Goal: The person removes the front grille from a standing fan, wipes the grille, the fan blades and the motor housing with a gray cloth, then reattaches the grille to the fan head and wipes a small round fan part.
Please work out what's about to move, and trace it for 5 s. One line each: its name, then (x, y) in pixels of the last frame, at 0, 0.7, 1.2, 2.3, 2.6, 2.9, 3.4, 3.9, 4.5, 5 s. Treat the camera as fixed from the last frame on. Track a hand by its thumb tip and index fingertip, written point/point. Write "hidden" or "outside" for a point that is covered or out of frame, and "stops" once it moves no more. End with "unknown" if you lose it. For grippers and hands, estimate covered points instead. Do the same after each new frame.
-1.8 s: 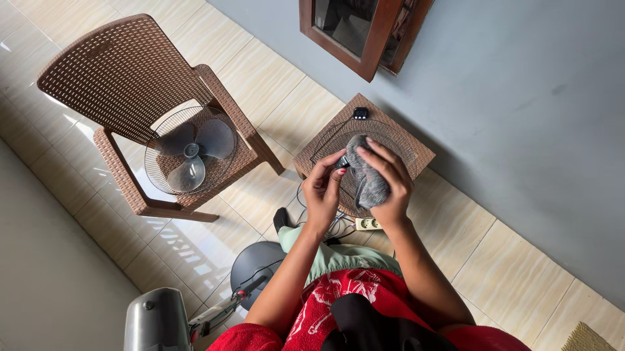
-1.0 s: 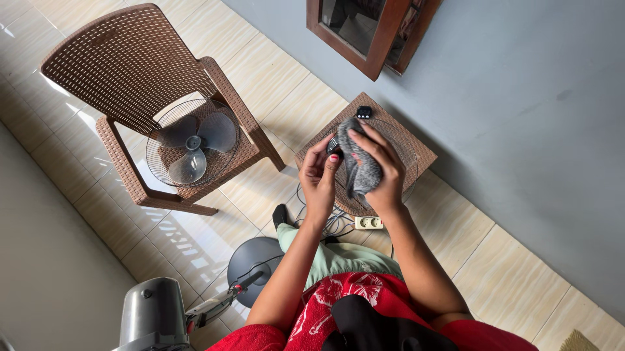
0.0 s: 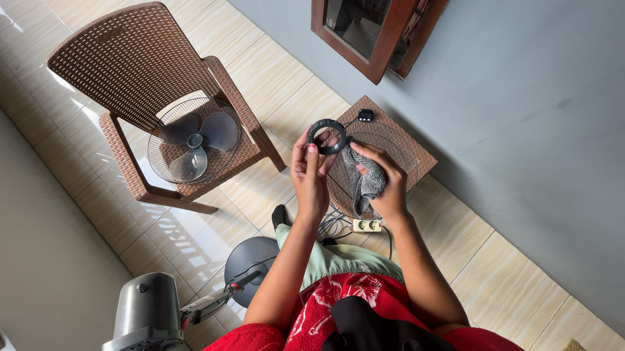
black plastic ring nut: (327, 137) (332, 138) (327, 139) (333, 148) (334, 147) (340, 153) (342, 161) (343, 170) (349, 167) (355, 161)
gray cloth: (365, 177) (358, 172) (369, 176) (364, 179) (358, 176) (370, 173) (363, 173) (364, 180) (372, 177) (375, 188)
left hand: (312, 147)/(312, 129) (319, 151)/(317, 136) (313, 150)/(311, 134) (319, 160)/(316, 142) (319, 159)/(317, 139) (323, 163)/(324, 143) (340, 170)/(337, 150) (344, 175)/(343, 159) stops
right hand: (360, 164)/(355, 144) (353, 163)/(354, 142) (358, 169)/(363, 151) (360, 163)/(361, 153) (345, 177)/(354, 155) (363, 162)/(367, 145) (359, 161)/(354, 144) (354, 170)/(350, 156) (369, 161)/(369, 145) (363, 166)/(375, 143)

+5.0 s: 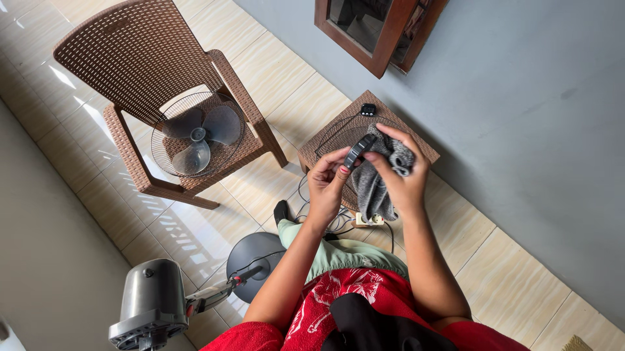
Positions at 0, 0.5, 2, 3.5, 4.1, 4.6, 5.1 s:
black plastic ring nut: (359, 151) (354, 153) (349, 150) (354, 156) (349, 154) (345, 152) (332, 136)
gray cloth: (380, 175) (377, 162) (375, 163) (382, 169) (360, 167) (378, 164) (364, 185)
left hand: (348, 165)/(348, 148) (351, 163)/(351, 141) (346, 162)/(344, 143) (346, 164)/(348, 140) (337, 161)/(337, 139) (326, 159)/(330, 136) (314, 146)/(315, 123)
right hand: (368, 154)/(379, 131) (367, 154)/(368, 135) (366, 151)/(370, 131) (371, 155)/(371, 136) (355, 159)/(347, 140) (377, 148)/(376, 129) (361, 168)/(350, 155)

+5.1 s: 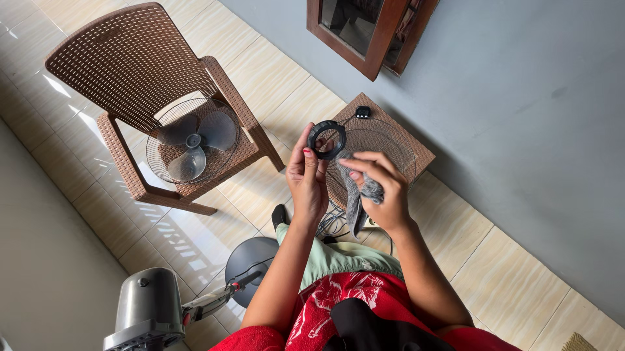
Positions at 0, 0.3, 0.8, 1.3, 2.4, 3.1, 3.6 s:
black plastic ring nut: (326, 139) (332, 141) (332, 146) (335, 145) stops
gray cloth: (359, 188) (353, 180) (375, 165) (380, 162) (353, 183) (357, 185) (361, 174)
left hand: (308, 150)/(309, 127) (316, 152)/(315, 130) (312, 154)/(314, 132) (324, 157)/(321, 137) (328, 158)/(323, 142) stops
right hand: (355, 171)/(344, 158) (347, 167)/(340, 151) (373, 150)/(370, 135) (374, 149)/(390, 129) (344, 166)/(344, 147) (343, 168)/(344, 153) (352, 156)/(351, 139)

